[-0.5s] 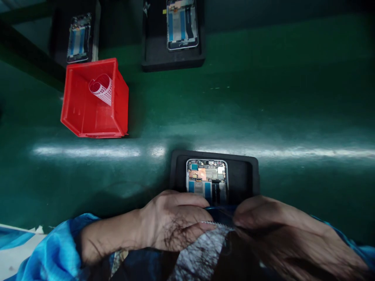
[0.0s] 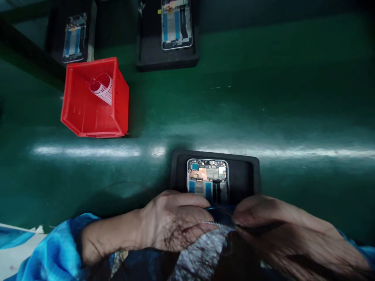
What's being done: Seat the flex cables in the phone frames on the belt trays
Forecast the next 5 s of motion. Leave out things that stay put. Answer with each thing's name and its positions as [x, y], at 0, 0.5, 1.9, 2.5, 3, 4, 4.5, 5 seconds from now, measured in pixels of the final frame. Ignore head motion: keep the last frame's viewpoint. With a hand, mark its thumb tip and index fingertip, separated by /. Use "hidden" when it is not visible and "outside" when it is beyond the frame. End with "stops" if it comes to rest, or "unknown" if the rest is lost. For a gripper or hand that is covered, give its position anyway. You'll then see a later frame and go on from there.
right hand: [259, 244]/[249, 251] [269, 243]/[247, 248] unknown

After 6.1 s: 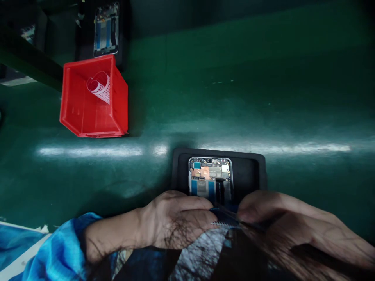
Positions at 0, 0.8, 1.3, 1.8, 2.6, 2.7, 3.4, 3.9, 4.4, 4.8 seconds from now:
black tweezers: [296, 249] [304, 245] [310, 243] [328, 195] [309, 188] [309, 189] [308, 202] [311, 191] [311, 197] [311, 197]

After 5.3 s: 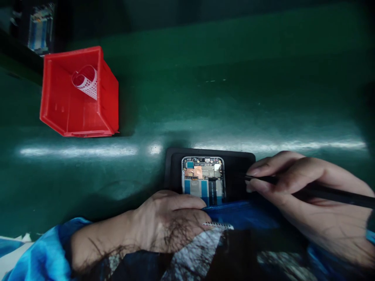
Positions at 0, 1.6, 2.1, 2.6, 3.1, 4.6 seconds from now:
black tray with phone frame: [210, 184] [210, 184] [210, 184] [210, 184] [210, 184] [194, 87]
blue film sheet with white sticker strip: [212, 238] [209, 241] [211, 242] [211, 241] [212, 236] [228, 233]
black tweezers: [311, 191] hidden hidden [323, 228] [294, 165] [223, 162]
left hand: [203, 227]/[207, 223] [203, 226]/[205, 221] [206, 225]/[206, 222] [201, 223]/[206, 222] [201, 223]/[207, 221] [201, 220]/[196, 209]

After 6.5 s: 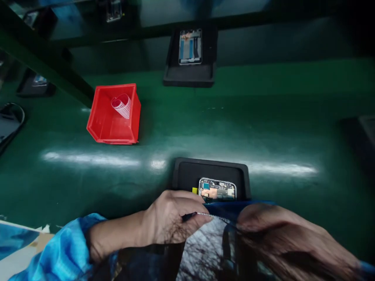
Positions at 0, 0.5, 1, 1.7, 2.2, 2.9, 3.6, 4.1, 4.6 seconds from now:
blue film sheet with white sticker strip: [217, 237] [216, 235] [217, 238] [221, 233] [220, 236] [210, 241] stops
black tweezers: hidden hidden hidden [298, 195] [302, 210] [276, 245] [271, 249] stops
left hand: [208, 219]/[209, 223] [209, 220]/[208, 221] [208, 222]/[210, 224] [212, 225]/[210, 224] [207, 225]/[209, 224] [204, 230]/[208, 227] [198, 233]/[205, 228] [205, 230]/[207, 225] [207, 229]/[210, 225]

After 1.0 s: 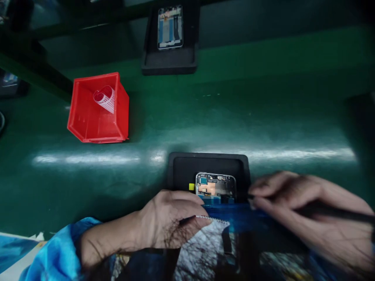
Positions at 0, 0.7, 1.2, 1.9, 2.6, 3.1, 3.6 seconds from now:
blue film sheet with white sticker strip: [216, 238] [220, 233] [219, 235] [209, 241] stops
black tweezers: hidden [304, 187] [309, 203] [280, 243] [275, 248] stops
left hand: [206, 221]/[208, 223] [210, 225]/[208, 223] [205, 224]/[207, 223] [202, 229]/[207, 225] [197, 231]/[204, 225] [203, 228]/[206, 223] [205, 228]/[208, 223]

